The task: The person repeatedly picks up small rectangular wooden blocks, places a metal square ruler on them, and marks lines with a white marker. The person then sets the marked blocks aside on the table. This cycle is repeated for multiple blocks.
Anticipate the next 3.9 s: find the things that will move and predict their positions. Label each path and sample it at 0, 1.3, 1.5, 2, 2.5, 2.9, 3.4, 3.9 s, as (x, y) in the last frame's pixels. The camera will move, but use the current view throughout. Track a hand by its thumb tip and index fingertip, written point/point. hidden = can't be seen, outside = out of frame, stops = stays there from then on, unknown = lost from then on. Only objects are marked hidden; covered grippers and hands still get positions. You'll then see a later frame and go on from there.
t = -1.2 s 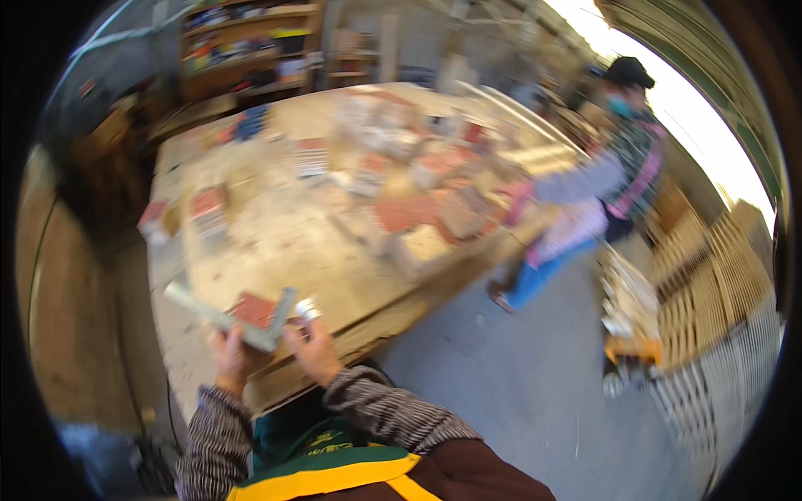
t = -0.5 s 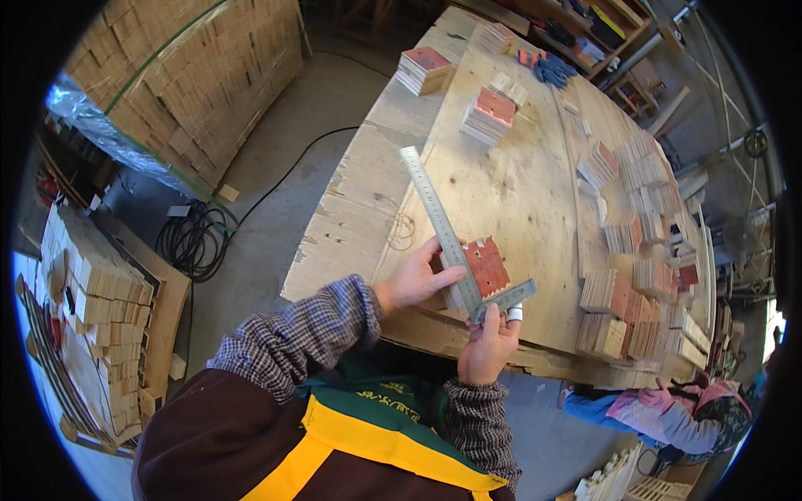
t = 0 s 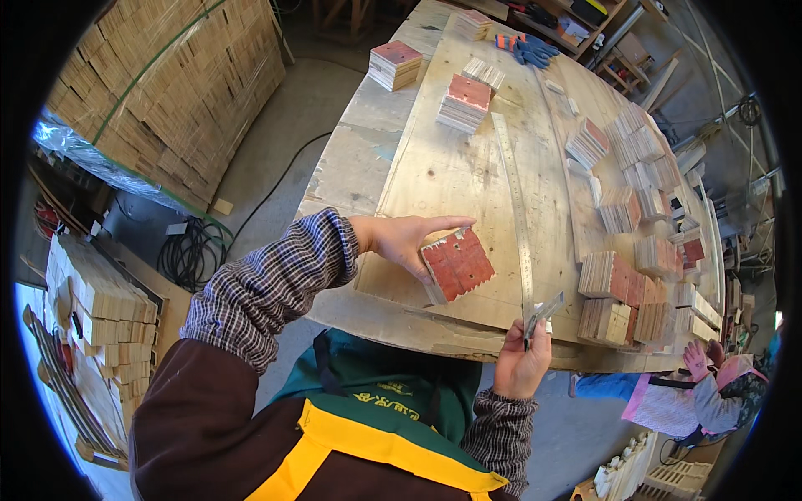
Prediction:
metal L-shaped square ruler: (523, 250) (532, 259) (536, 267) (534, 279) (505, 262) (445, 247) stops
red-topped plywood block: (454, 266) (480, 244) (487, 248) (484, 254) (465, 264) (474, 262) stops
left hand: (429, 289)/(472, 223) (477, 286)/(451, 209) (487, 288)/(466, 208) (469, 266)/(478, 219) (453, 289)/(448, 239) (453, 284)/(455, 239) stops
right hand: (544, 321)/(540, 313) (552, 339)/(545, 331) (556, 349)/(548, 341) (556, 353)/(548, 347) (530, 337)/(530, 328) (497, 299)/(504, 287) stops

